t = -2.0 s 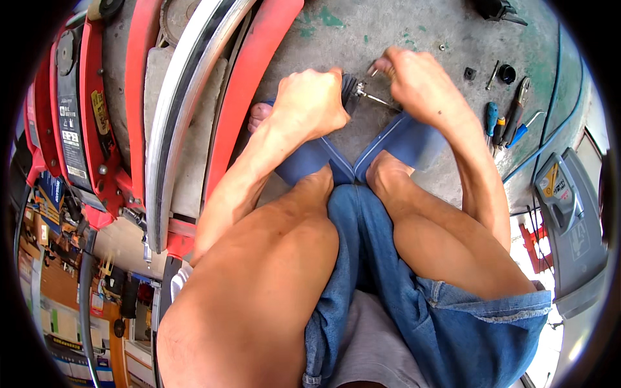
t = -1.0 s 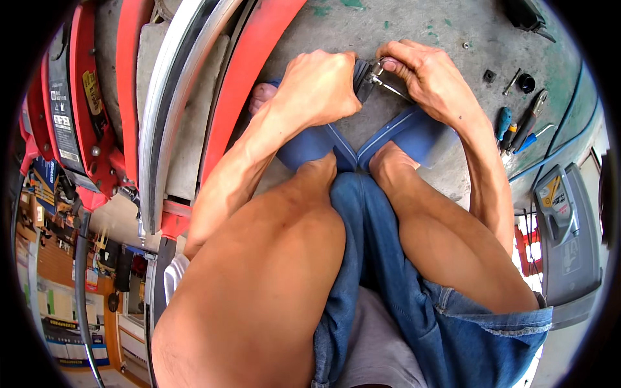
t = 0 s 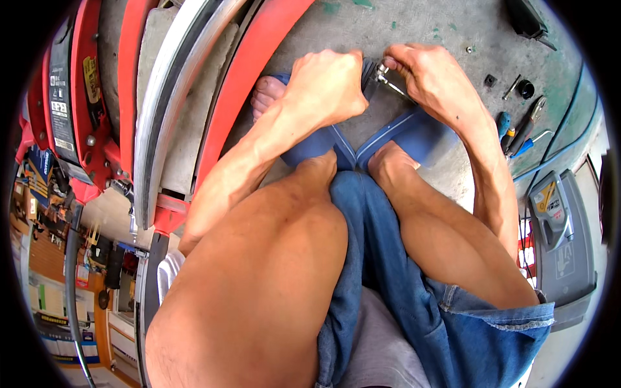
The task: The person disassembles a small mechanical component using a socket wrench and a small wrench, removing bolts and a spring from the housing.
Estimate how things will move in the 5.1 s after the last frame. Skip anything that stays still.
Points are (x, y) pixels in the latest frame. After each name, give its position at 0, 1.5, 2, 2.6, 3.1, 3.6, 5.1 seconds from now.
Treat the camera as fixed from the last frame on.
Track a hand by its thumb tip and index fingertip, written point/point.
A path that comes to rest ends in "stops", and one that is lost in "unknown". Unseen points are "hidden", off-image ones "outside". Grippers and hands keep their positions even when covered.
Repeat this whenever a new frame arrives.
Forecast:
black plastic housing with metal bolt: (369, 78) (365, 94) (370, 93) (365, 93) (363, 98) (354, 91) (433, 63)
L-shaped silver socket wrench: (384, 68) (375, 76) (378, 78) (384, 78) (384, 83) (393, 80) (484, 78)
small open-end wrench: (395, 88) (387, 98) (389, 97) (384, 98) hidden hidden hidden
left hand: (353, 96)/(345, 71) (352, 108)/(342, 82) (346, 100)/(345, 83) (347, 102)/(345, 84) (351, 109)/(348, 78) (350, 102)/(342, 76) (451, 127)/(464, 41)
right hand: (386, 61)/(395, 64) (373, 75)/(387, 93) (376, 75)/(389, 90) (376, 77)/(386, 91) (373, 82)/(382, 93) (367, 79)/(376, 90) (404, 100)/(411, 79)

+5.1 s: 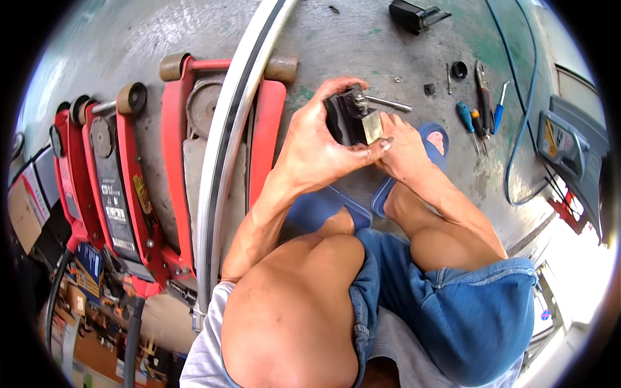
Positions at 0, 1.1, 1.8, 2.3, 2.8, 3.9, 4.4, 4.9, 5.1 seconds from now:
black plastic housing with metal bolt: (352, 116) (381, 125) (376, 133) (377, 133) (380, 145) (386, 157) (385, 159) stops
left hand: (387, 146)/(363, 88) (407, 154)/(381, 102) (402, 161)/(391, 114) (404, 161)/(393, 113) (407, 177)/(396, 117) (406, 190)/(405, 129) (404, 190)/(404, 134) stops
right hand: (375, 148)/(371, 130) (360, 150)/(358, 137) (354, 147)/(349, 133) (357, 146)/(351, 134) (357, 152)/(349, 135) (359, 151)/(354, 134) (361, 149)/(352, 126) stops

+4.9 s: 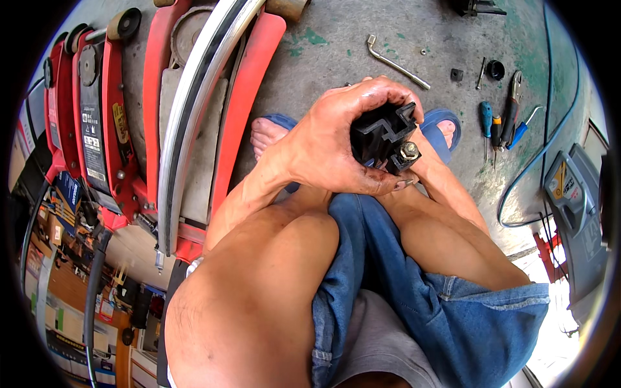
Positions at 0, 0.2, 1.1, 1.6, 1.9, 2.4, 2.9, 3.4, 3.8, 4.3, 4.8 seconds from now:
black plastic housing with metal bolt: (384, 137) (382, 136) (353, 94) (355, 83) (349, 70) (326, 80) (323, 85) (335, 87) (337, 91) (333, 87) (336, 85)
left hand: (395, 177)/(417, 114) (396, 181)/(415, 111) (314, 40)/(373, 60) (321, 30)/(376, 54) (319, 24)/(374, 45) (338, 72)/(352, 60) (354, 101)/(335, 73) (359, 106)/(335, 75) (353, 113)/(331, 78) (350, 110)/(330, 72) (351, 109)/(329, 71)
right hand: (361, 112)/(361, 85) (363, 111)/(361, 85) (361, 107)/(359, 83) (368, 113)/(374, 92) (383, 111)/(390, 102) (374, 118)/(381, 105) (371, 105)/(376, 92) (380, 95)/(376, 77) (378, 99)/(372, 80) (373, 104)/(368, 87) (367, 100)/(362, 87)

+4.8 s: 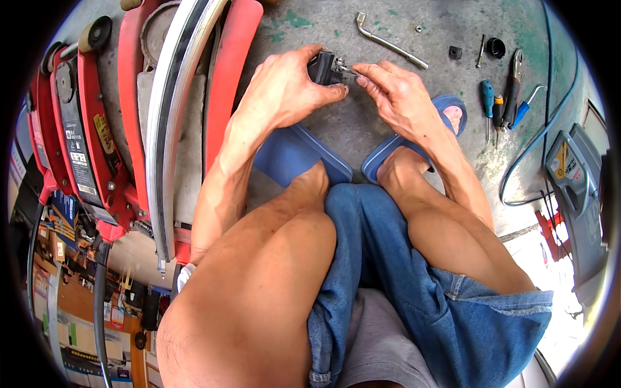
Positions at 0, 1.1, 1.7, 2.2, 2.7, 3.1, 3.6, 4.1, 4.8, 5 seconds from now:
black plastic housing with metal bolt: (325, 69) (335, 62) (338, 61) (335, 66) (331, 64) stops
L-shaped silver socket wrench: (390, 45) (390, 45) (390, 45) (390, 45) (390, 45) (366, 19) (363, 44) (355, 49) (346, 56) (346, 56)
small open-end wrench: (350, 71) (347, 60) hidden hidden (351, 67) (365, 73) (365, 73) (365, 73) (365, 73) (355, 70)
left hand: (343, 94)/(317, 54) (343, 81)/(313, 64) (345, 80)/(317, 57) (341, 84)/(313, 61) (344, 79)/(312, 60) (344, 77)/(313, 60) (343, 79)/(314, 60) (344, 79)/(314, 62) (346, 80)/(315, 61) (351, 82)/(320, 59)
right hand: (360, 83)/(354, 69) (360, 82)/(356, 61) (362, 77)/(368, 74) (357, 79)/(361, 70) (368, 59)/(365, 44) (380, 42)/(383, 30) (377, 51)/(365, 35) (368, 59)/(368, 51) (362, 58)/(366, 59) (368, 57)/(367, 64)

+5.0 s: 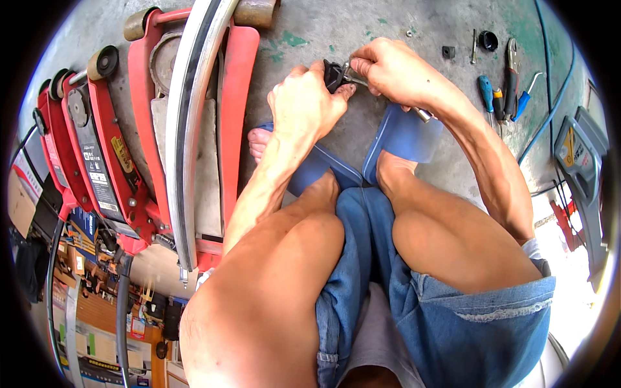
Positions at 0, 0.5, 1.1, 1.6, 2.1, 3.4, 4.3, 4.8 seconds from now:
black plastic housing with metal bolt: (334, 76) (342, 76) (343, 77) (353, 77) (345, 77) (332, 71) (325, 62) (327, 71)
L-shaped silver socket wrench: (348, 68) (367, 67) (366, 66) (371, 67) (396, 136) (362, 70) (354, 63) (359, 70)
small open-end wrench: (358, 81) (373, 82) (368, 80) (367, 77) hidden (361, 79) (348, 70) (351, 78)
left hand: (356, 92)/(326, 72) (356, 92)/(323, 66) (356, 90)/(327, 75) (356, 90)/(333, 75) (352, 87)/(330, 75) (354, 84)/(327, 71) (345, 80)/(317, 64) (351, 89)/(325, 72)
right hand: (369, 68)/(370, 73) (373, 75)/(361, 65) (374, 74)/(362, 67) (370, 74)/(363, 71) (358, 64)/(357, 88) (369, 89)/(370, 74) (359, 82)/(361, 71) (366, 88)/(368, 82)

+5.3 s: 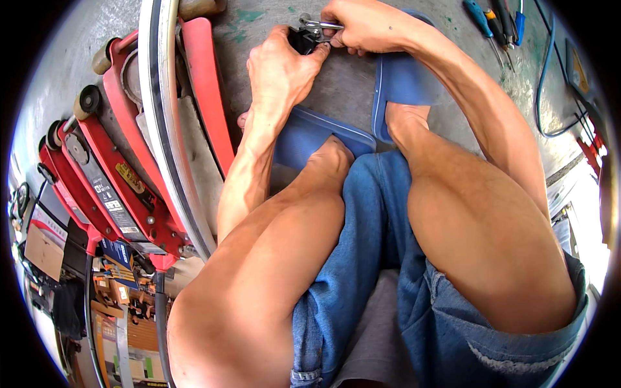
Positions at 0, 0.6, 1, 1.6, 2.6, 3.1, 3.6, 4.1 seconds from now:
black plastic housing with metal bolt: (302, 41) (301, 50) (303, 47) (309, 48) (319, 47) (313, 41) (304, 49) (299, 51)
L-shaped silver socket wrench: (325, 25) (326, 5) (326, 21) (328, 26) (335, 27) (334, 26) (345, 1) (321, 26)
small open-end wrench: (324, 39) (345, 43) (345, 43) (345, 43) (339, 40) (341, 41) stops
left hand: (325, 48)/(293, 40) (325, 51)/(293, 46) (325, 49)/(297, 47) (331, 51)/(299, 46) (335, 51)/(306, 46) (327, 44)/(303, 45) (327, 50)/(302, 49) (324, 51)/(297, 49)
right hand: (338, 37)/(335, 33) (337, 14)/(341, 13) (347, 29)/(325, 14) (347, 31)/(328, 18) (349, 37)/(343, 29) (338, 40)/(343, 48) (356, 20)/(348, 17) (348, 30)/(317, 19)

